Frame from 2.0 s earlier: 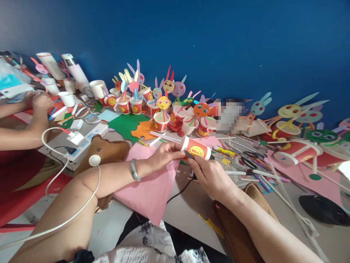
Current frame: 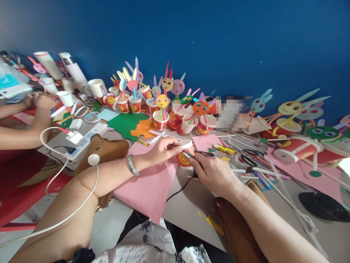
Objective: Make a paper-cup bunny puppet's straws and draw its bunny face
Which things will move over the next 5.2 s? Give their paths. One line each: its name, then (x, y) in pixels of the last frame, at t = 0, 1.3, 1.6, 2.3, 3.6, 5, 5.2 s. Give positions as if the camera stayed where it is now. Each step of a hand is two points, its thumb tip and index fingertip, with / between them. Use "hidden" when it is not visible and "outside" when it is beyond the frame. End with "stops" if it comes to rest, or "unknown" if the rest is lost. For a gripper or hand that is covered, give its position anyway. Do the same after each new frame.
red paper cup with gold emblem: (185, 153) (185, 154) (186, 154) (193, 149) (180, 152) (190, 146) (190, 144)
purple-handled snips: (191, 159) (190, 160) (194, 156) (211, 145) (203, 151) (198, 166) (197, 166)
left hand: (188, 148)/(179, 152) (183, 153)/(178, 153) (186, 150)/(179, 151) (184, 149)/(186, 148) (182, 143)/(183, 143) (184, 145)/(176, 148) (184, 146)/(174, 149)
right hand: (190, 158)/(195, 165) (192, 159)/(196, 171) (194, 155)/(199, 167) (203, 140)/(194, 150) (194, 149)/(202, 156) (191, 155)/(186, 169) (190, 155)/(185, 168)

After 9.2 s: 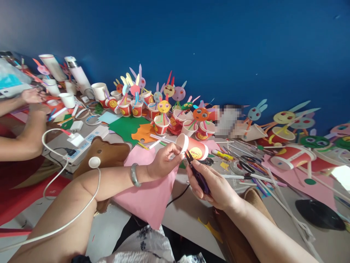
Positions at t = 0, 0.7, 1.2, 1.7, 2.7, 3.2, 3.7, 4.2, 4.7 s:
red paper cup with gold emblem: (193, 148) (193, 149) (196, 153) (196, 153) (185, 148) (181, 164) (181, 168) stops
purple-handled snips: (197, 174) (197, 173) (194, 172) (194, 173) (197, 162) stops
left hand: (185, 154)/(178, 156) (185, 155)/(180, 157) (187, 155)/(180, 156) (188, 154)/(180, 156) (181, 139)/(175, 143) (182, 149)/(180, 151) (183, 153)/(182, 154) (184, 154)/(181, 156) (185, 152)/(179, 157)
right hand: (192, 158)/(188, 175) (191, 158)/(187, 175) (188, 160)/(184, 174) (187, 162)/(187, 180) (192, 162)/(197, 171) (192, 161)/(197, 161) (193, 161)/(201, 167) (192, 163)/(202, 170) (193, 162)/(204, 170)

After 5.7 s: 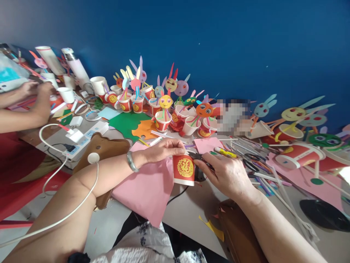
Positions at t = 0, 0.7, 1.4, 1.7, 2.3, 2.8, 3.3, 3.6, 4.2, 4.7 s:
red paper cup with gold emblem: (184, 168) (183, 171) (187, 171) (186, 160) (196, 150) (187, 160) (193, 174) (193, 154) (189, 151) (192, 148)
purple-handled snips: (199, 157) (197, 159) (204, 152) (204, 155) (199, 163) (209, 154) (200, 162) (213, 151) (202, 154) (213, 151)
left hand: (189, 151)/(181, 156) (189, 151)/(181, 156) (189, 153)/(184, 157) (189, 155)/(184, 151) (188, 152)/(185, 153) (184, 147)/(186, 144) (192, 169)/(184, 169) (191, 150)/(186, 153) (184, 155)/(184, 152) (186, 148)/(183, 148)
right hand: (196, 161)/(206, 167) (197, 162)/(205, 171) (203, 152)/(201, 157) (193, 158)/(197, 163) (197, 165)/(194, 163) (197, 155)/(199, 161) (193, 162)/(193, 163) (201, 152)/(202, 160) (195, 153)/(197, 165) (205, 149)/(205, 161)

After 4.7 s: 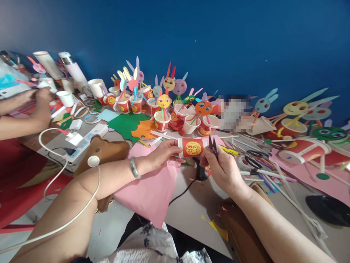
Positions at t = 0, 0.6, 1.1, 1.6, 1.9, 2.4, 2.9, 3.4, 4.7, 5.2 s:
red paper cup with gold emblem: (192, 148) (195, 140) (191, 134) (187, 132) (187, 131) (189, 130) (190, 132) (190, 132) (195, 146) (193, 139)
purple-handled snips: (214, 149) (198, 160) (201, 167) (202, 165) (203, 165) (200, 165) (201, 166) (199, 159) (198, 165) (197, 163)
right hand: (205, 148)/(206, 160) (199, 155)/(205, 170) (195, 155)/(200, 176) (196, 153)/(197, 170) (197, 153)/(195, 168) (195, 154)/(195, 170) (194, 155)/(200, 172) (196, 153)/(200, 169) (193, 155)/(194, 174) (194, 153)/(192, 170)

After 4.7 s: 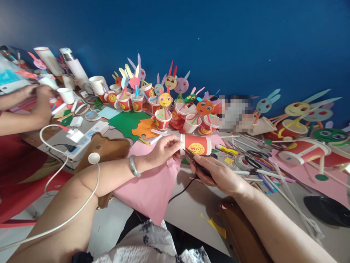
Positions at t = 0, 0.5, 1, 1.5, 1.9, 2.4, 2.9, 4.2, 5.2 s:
red paper cup with gold emblem: (196, 145) (194, 137) (196, 142) (196, 145) (196, 147) (195, 147) (194, 147) (191, 152) (193, 148)
purple-handled snips: (198, 164) (198, 162) (195, 160) (194, 161) (194, 162) (193, 161) (193, 160) (209, 153) (203, 156)
left hand: (186, 142)/(179, 148) (186, 142)/(180, 148) (187, 141)/(180, 148) (184, 141)/(178, 148) (184, 141)/(177, 149) (184, 141)/(176, 149) (183, 140)/(176, 149) (184, 138)/(173, 147) (187, 152)/(185, 151)
right hand: (194, 154)/(194, 173) (195, 151)/(192, 169) (193, 154)/(192, 169) (193, 153)/(191, 170) (192, 154)/(191, 172) (191, 155)/(193, 173) (191, 155)/(193, 172) (190, 158)/(195, 150) (195, 157)/(199, 157)

